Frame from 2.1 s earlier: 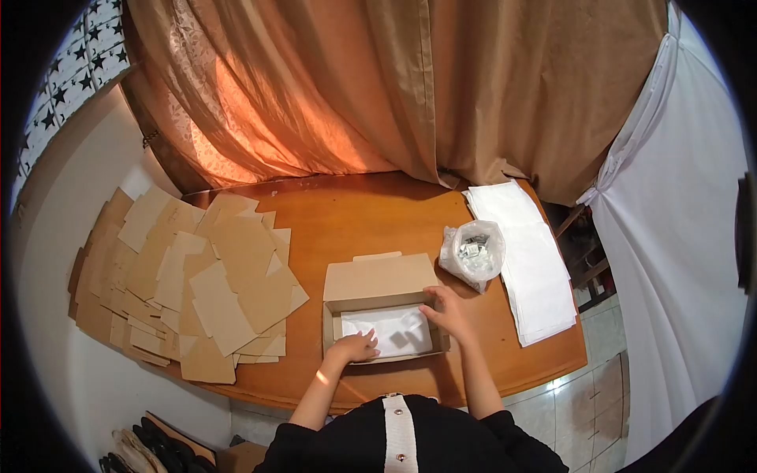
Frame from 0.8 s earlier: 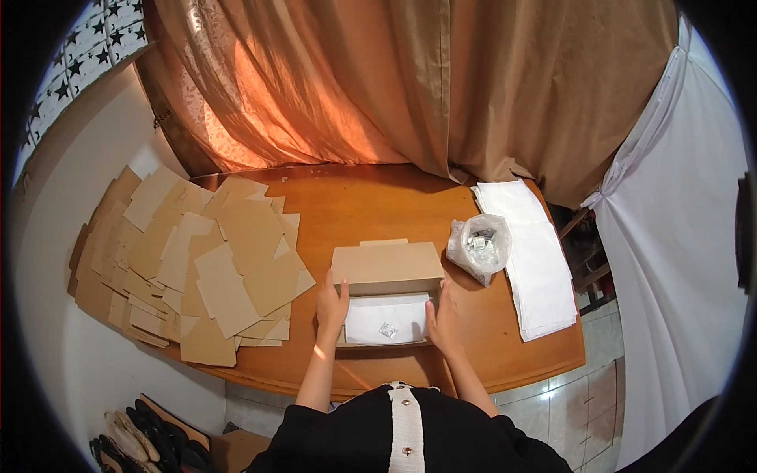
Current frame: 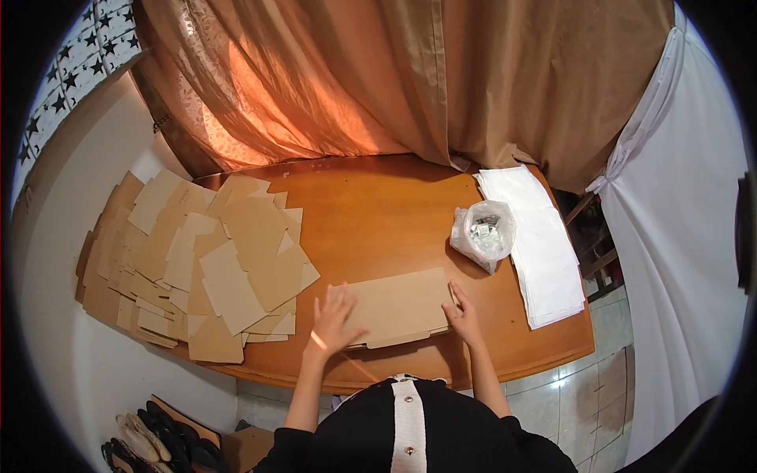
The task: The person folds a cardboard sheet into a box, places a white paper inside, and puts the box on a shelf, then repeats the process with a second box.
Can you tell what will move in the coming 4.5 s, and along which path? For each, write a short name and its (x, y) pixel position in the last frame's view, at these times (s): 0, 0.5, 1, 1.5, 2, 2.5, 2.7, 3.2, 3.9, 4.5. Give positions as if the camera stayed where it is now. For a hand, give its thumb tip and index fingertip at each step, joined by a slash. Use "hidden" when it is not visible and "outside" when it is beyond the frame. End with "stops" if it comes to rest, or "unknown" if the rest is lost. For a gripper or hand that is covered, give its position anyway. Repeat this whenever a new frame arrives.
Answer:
brown cardboard shoebox: (396, 307) (388, 306) (389, 307) (382, 300) (341, 318) (214, 469) hidden hidden hidden hidden
left hand: (366, 328)/(355, 294) (381, 343)/(375, 311) (381, 346)/(374, 314) (366, 330)/(356, 306) (330, 353)/(317, 338) outside unknown
right hand: (443, 304)/(452, 281) (426, 337)/(422, 309) (425, 333)/(423, 317) (418, 296)/(428, 276) (372, 352)/(381, 317) outside/(248, 459) outside unknown

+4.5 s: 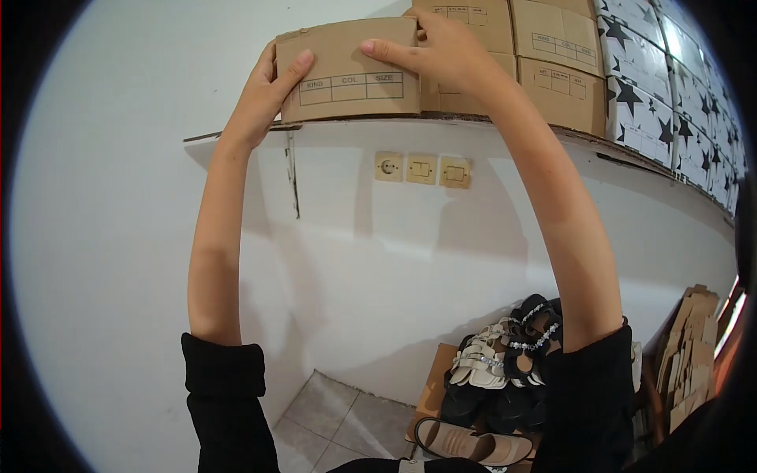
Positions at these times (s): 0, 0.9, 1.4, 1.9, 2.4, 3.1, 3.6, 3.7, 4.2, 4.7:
brown cardboard shoebox: (349, 71) (367, 81) (372, 82) (376, 76) hidden hidden hidden hidden hidden hidden
left hand: (313, 51)/(302, 42) (363, 84)/(334, 51) (368, 92)/(343, 51) (396, 88)/(389, 56) (627, 420)/(650, 383) unknown
right hand: (368, 54)/(402, 34) (398, 87)/(406, 47) (397, 91)/(403, 31) (453, 129)/(441, 89) (627, 423)/(655, 387) unknown

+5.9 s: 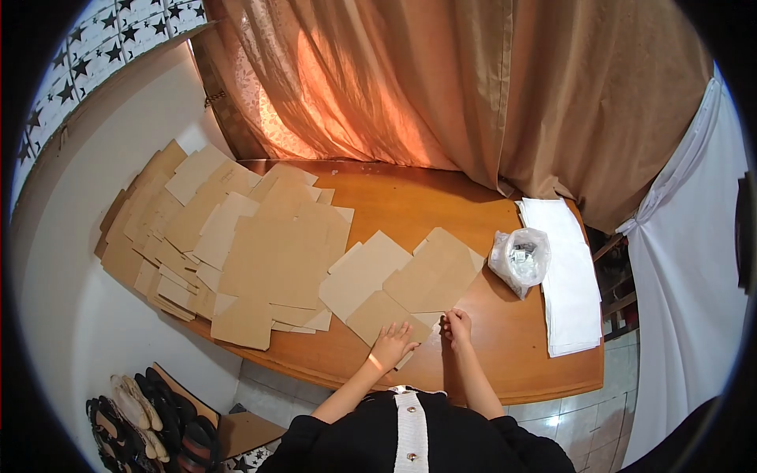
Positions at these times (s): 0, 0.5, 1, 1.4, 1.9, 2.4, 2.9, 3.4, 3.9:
brown cardboard sheet that folds into a shoebox: (399, 290) (398, 290) (404, 285) (390, 292) (418, 299) (424, 295) (427, 297) (426, 304) (415, 305)
left hand: (414, 346)/(410, 327) (412, 351)/(409, 324) (403, 341)/(394, 311) (330, 289)/(317, 273) (366, 297)/(367, 294) (394, 308)/(389, 293) (397, 285)/(382, 266) (392, 285)/(378, 269) (384, 274)/(362, 262)
right hand: (446, 311)/(449, 310) (430, 307)/(426, 312) (432, 294)/(424, 301) (419, 342)/(406, 310) (440, 316)/(446, 292) (441, 308)/(449, 281) (474, 291)/(492, 276) (462, 303)/(471, 274) (448, 308)/(466, 277)

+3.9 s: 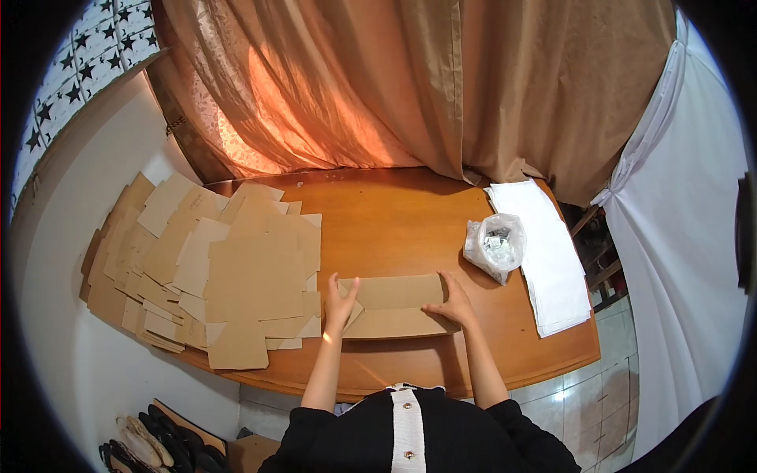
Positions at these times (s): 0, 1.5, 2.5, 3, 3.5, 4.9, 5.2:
brown cardboard sheet that folds into a shoebox: (394, 306) (406, 291) stops
white paper sheet: hidden (546, 254) (520, 296) (424, 298) (410, 304) (402, 310) (402, 313)
left hand: (359, 280)/(335, 271) (368, 346)/(347, 317) (412, 334)/(412, 313) (384, 305)/(369, 280) (368, 312)/(351, 289) unknown
right hand: (428, 305)/(441, 272) (537, 315)/(535, 315) (500, 319)/(498, 299) (398, 356)/(389, 344) (426, 337)/(426, 316) (406, 339)/(397, 324) (418, 339)/(406, 315)

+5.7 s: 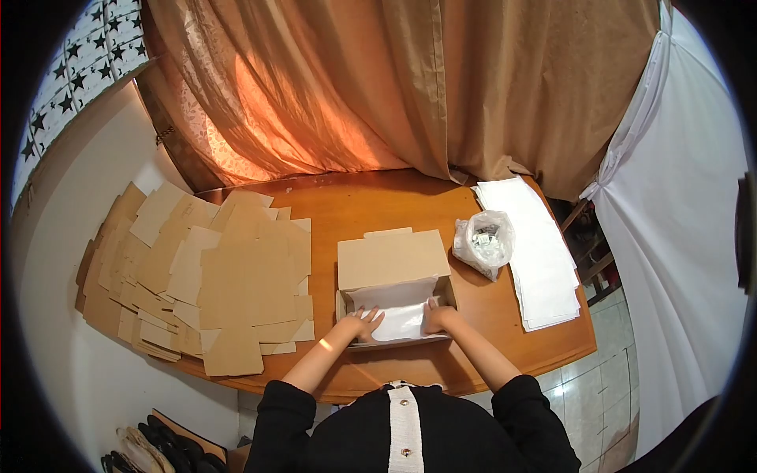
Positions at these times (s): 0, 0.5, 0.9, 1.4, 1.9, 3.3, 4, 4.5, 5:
left hand: (378, 347)/(382, 315) (376, 349)/(383, 313) (376, 349)/(384, 313) (373, 349)/(377, 306) (382, 339)/(379, 320) (393, 326)/(386, 322) (392, 346)/(374, 322) (379, 330)/(382, 309) (390, 340)/(394, 316)
right hand: (421, 335)/(421, 305) (427, 322)/(433, 311) (423, 323)/(428, 305) (430, 317)/(430, 313) (427, 333)/(432, 326) (424, 343)/(417, 338) (420, 343)/(424, 340) (429, 319)/(431, 309) (431, 305)/(435, 300)

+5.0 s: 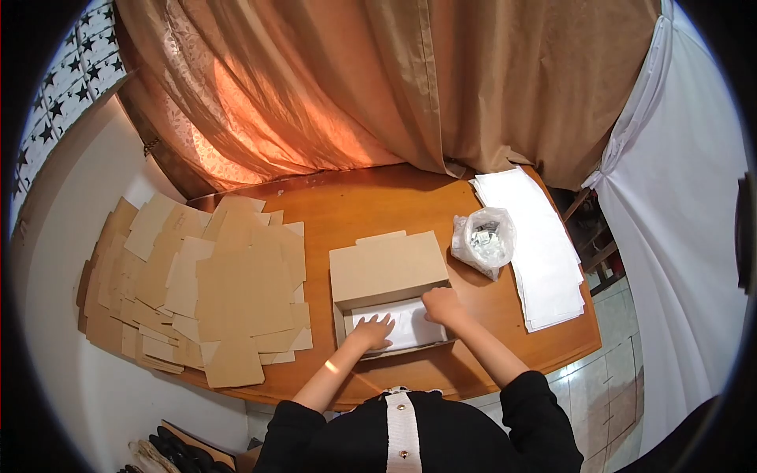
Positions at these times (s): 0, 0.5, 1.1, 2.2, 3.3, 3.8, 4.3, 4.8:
brown cardboard sheet that folds into a shoebox: (392, 296) (392, 296) (392, 296) (392, 296) (391, 298) (389, 291) (395, 318) (395, 319)
small silica gel packet: hidden hidden hidden (486, 246) (392, 319) (392, 319) hidden hidden
right hand: (429, 311)/(433, 305) (492, 229)/(489, 227) (497, 228)/(495, 226) (483, 244)/(483, 244) (435, 321)/(447, 288) (428, 301)/(447, 280) (445, 315)/(452, 288) (427, 348)/(424, 320)

